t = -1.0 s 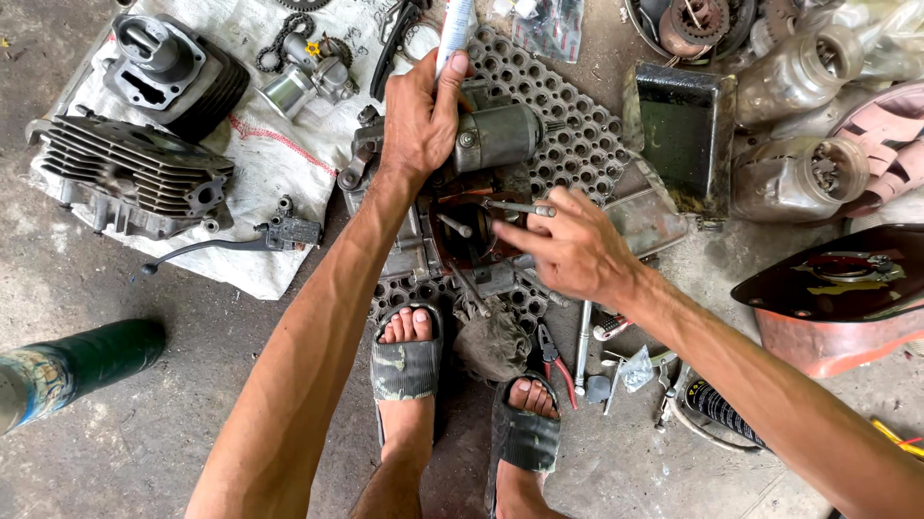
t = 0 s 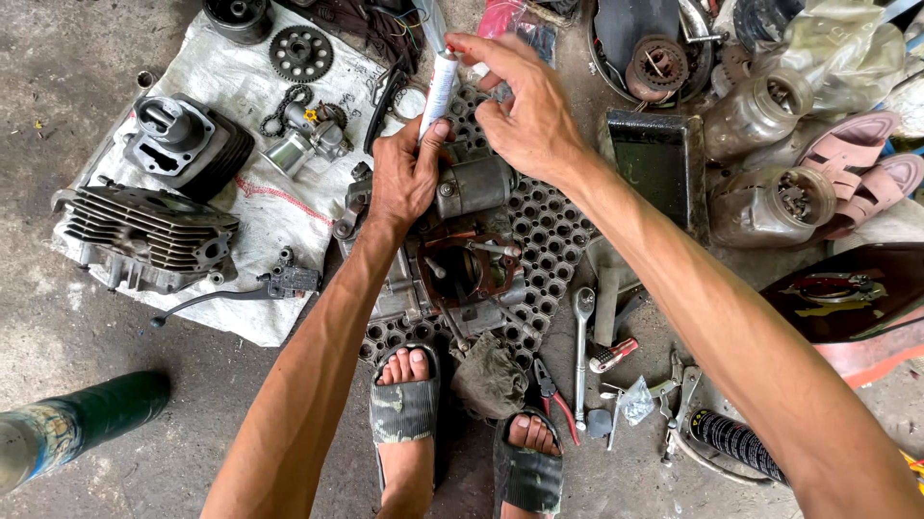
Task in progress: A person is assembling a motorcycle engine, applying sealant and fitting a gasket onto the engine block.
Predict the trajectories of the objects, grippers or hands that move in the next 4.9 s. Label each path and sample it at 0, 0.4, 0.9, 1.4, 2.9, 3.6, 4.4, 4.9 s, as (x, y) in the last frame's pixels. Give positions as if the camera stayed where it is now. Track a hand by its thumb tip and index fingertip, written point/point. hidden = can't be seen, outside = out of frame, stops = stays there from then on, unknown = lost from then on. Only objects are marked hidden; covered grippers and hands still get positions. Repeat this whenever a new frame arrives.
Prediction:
right hand: (496, 110)/(455, 38) (538, 180)/(510, 144) (528, 284)/(490, 253) (527, 274)/(483, 250) (543, 250)/(500, 246) (534, 285)/(489, 259) (496, 295)/(461, 254) (532, 229)/(466, 224)

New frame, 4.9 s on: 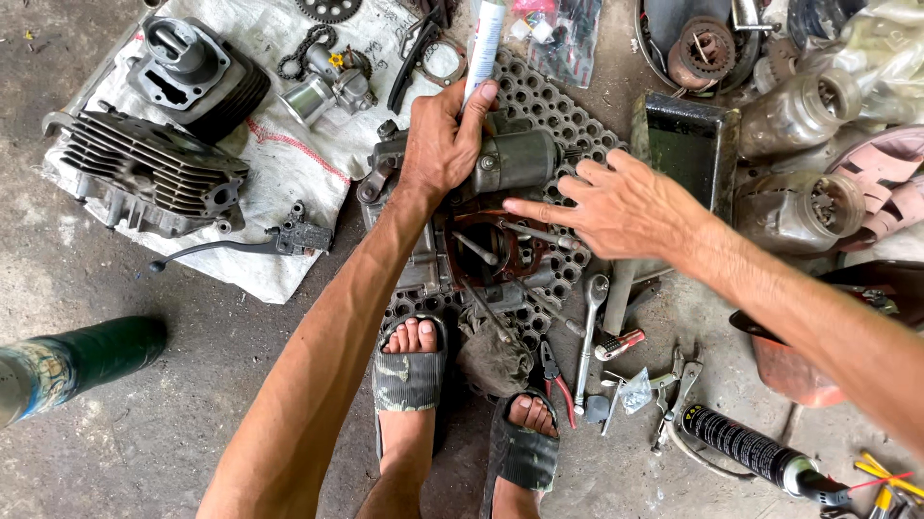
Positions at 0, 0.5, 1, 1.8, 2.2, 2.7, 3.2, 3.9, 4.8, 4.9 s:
white sealant tube: (484, 49) (483, 71) (501, 48) (494, 45) (490, 49) (482, 49) (482, 49) (483, 53) (477, 70) (462, 94)
engine crankcase with long studs: (462, 213) (459, 222) (466, 209) (464, 208) (459, 204) (447, 209) (448, 208) (457, 211) (469, 223) (474, 228)
left hand: (491, 85)/(493, 114) (490, 94)/(490, 123) (501, 87)/(502, 100) (496, 83)/(497, 111) (493, 83)/(493, 110) (480, 84)/(480, 113) (484, 83)/(484, 112) (492, 87)/(489, 119) (489, 117)/(476, 148) (479, 122)/(465, 158)
right hand: (579, 206)/(510, 194) (597, 164)/(506, 211) (564, 77)/outside (610, 153)/(584, 109) (565, 249)/(510, 194) (572, 230)/(498, 209) (568, 230)/(512, 211) (557, 256)/(505, 236) (465, 362)/(451, 331) (483, 391)/(466, 360)

